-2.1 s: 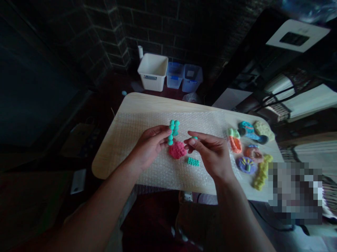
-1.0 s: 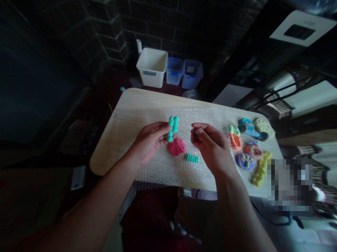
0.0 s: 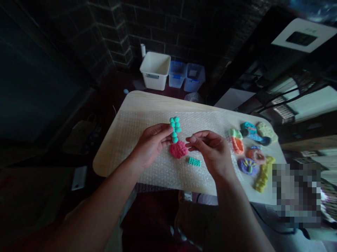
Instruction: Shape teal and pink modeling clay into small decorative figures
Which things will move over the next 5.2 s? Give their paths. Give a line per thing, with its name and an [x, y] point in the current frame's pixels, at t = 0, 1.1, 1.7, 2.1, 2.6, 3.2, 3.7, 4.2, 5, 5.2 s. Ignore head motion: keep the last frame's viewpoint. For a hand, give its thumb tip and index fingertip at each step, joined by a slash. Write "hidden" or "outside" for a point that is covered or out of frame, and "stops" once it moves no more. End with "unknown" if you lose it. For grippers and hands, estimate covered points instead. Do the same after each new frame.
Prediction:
teal clay bead cluster: [175, 128] [180, 131] [180, 131] [179, 131] [177, 133] [176, 134] [176, 134] [171, 135] [139, 144] [141, 146]
small teal clay ball: hidden [183, 142] [184, 143] [183, 143] [181, 146] [181, 145] [180, 146] [176, 147] hidden hidden
left hand: [176, 128]/[175, 130] [183, 139]/[183, 133] [183, 139]/[183, 133] [184, 139]/[182, 135] [181, 139]/[180, 136] [183, 139]/[181, 136] [182, 140]/[180, 136] [178, 140]/[176, 137] [141, 146]/[135, 135] [142, 150]/[139, 140]
right hand: [190, 138]/[192, 137] [184, 139]/[186, 136] [187, 139]/[187, 133] [185, 140]/[186, 136] [183, 141]/[182, 139] [182, 142]/[182, 139] [181, 142]/[182, 138] [177, 142]/[177, 140] [155, 142]/[150, 130] [154, 139]/[146, 130]

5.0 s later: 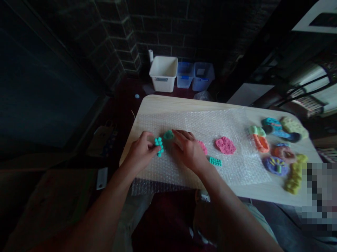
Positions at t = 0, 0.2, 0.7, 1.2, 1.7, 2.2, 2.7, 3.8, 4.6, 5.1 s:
teal clay lump: [168, 135] [167, 136] [174, 143] [186, 142] [192, 141] [191, 138] [189, 141] [183, 135] [190, 140] [177, 138]
left hand: [161, 147]/[155, 137] [163, 151]/[159, 141] [170, 140]/[168, 136] [192, 144]/[191, 144] [199, 143]/[197, 143] [198, 141]/[195, 136] [197, 140]/[193, 140] [192, 135]/[187, 132] [197, 142]/[194, 139] [186, 140]/[182, 138]
right hand: [175, 143]/[169, 131] [173, 140]/[164, 132] [173, 147]/[173, 138] [190, 148]/[185, 143] [196, 146]/[195, 146] [194, 141]/[197, 145] [194, 149]/[189, 145] [209, 131]/[201, 133] [192, 146]/[190, 144] [206, 137]/[208, 138]

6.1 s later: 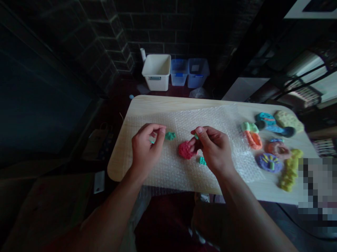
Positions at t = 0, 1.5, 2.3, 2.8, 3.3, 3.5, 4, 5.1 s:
teal clay bead cluster: [152, 141] hidden [150, 149] [151, 143] [152, 136] stops
small teal clay ball: [196, 137] [179, 142] [186, 141] [186, 141] [186, 141] hidden hidden [186, 141]
left hand: [164, 129]/[166, 130] [182, 137]/[181, 144] [152, 147]/[148, 143] [156, 141]/[152, 141] [155, 131]/[150, 135] stops
right hand: [195, 127]/[191, 134] [178, 145]/[171, 140] [178, 143]/[183, 141] [188, 132]/[191, 143] [177, 142]/[178, 141] [180, 136]/[183, 144] [181, 141]/[175, 139] [176, 142]/[177, 143]

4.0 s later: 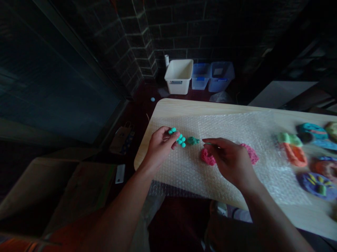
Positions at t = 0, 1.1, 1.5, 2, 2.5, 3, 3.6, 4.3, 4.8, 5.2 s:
small teal clay ball: hidden [214, 147] hidden hidden hidden [211, 146] [213, 145] [214, 144] [216, 147] [212, 140]
left hand: [182, 132]/[176, 135] [183, 132]/[176, 136] [184, 132]/[177, 136] [184, 132]/[177, 135] [184, 133]/[178, 136] [184, 133]/[177, 136] [187, 132]/[179, 135] [191, 139]/[183, 136] stops
right hand: [208, 146]/[201, 143] [203, 147]/[203, 147] [205, 144]/[206, 157] [213, 137]/[206, 142] [211, 139]/[204, 139] [206, 152]/[207, 144] [214, 139]/[206, 150] [206, 144]/[208, 147] [213, 137]/[211, 157] [210, 139]/[202, 135]

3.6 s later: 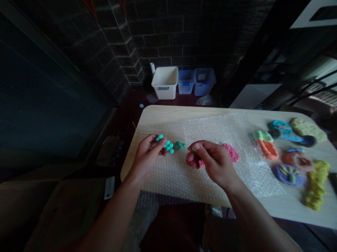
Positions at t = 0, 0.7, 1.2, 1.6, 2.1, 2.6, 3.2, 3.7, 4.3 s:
small teal clay ball: [193, 149] [195, 148] [196, 151] [194, 144] [190, 156] [189, 149] [188, 150] [188, 149] [188, 145]
left hand: [170, 138]/[164, 141] [174, 145]/[167, 142] [174, 144]/[168, 142] [173, 144]/[167, 142] [174, 144]/[168, 142] [174, 144]/[167, 142] [174, 144]/[168, 142] [174, 144]/[168, 142] [182, 149]/[175, 143]
right hand: [193, 143]/[189, 155] [187, 149]/[191, 151] [192, 142]/[194, 160] [191, 144]/[185, 140] [185, 162]/[188, 155] [185, 153]/[182, 148] [183, 156]/[183, 150] [184, 156]/[180, 146] [187, 149]/[187, 142]

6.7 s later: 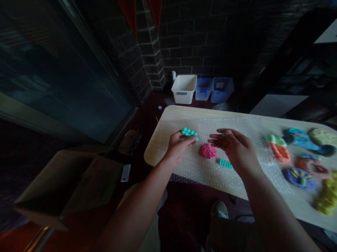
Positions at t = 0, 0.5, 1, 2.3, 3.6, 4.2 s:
teal clay bead cluster: [190, 133] [193, 123] stops
left hand: [201, 135]/[193, 134] [202, 127]/[196, 128] [201, 124]/[194, 124] [199, 125]/[193, 125] [200, 125]/[193, 124] [197, 128]/[198, 126]
right hand: [223, 128]/[218, 131] [215, 127]/[214, 125] [214, 128]/[217, 126] [219, 126]/[215, 130] [217, 127]/[219, 125] [229, 122]/[224, 132]

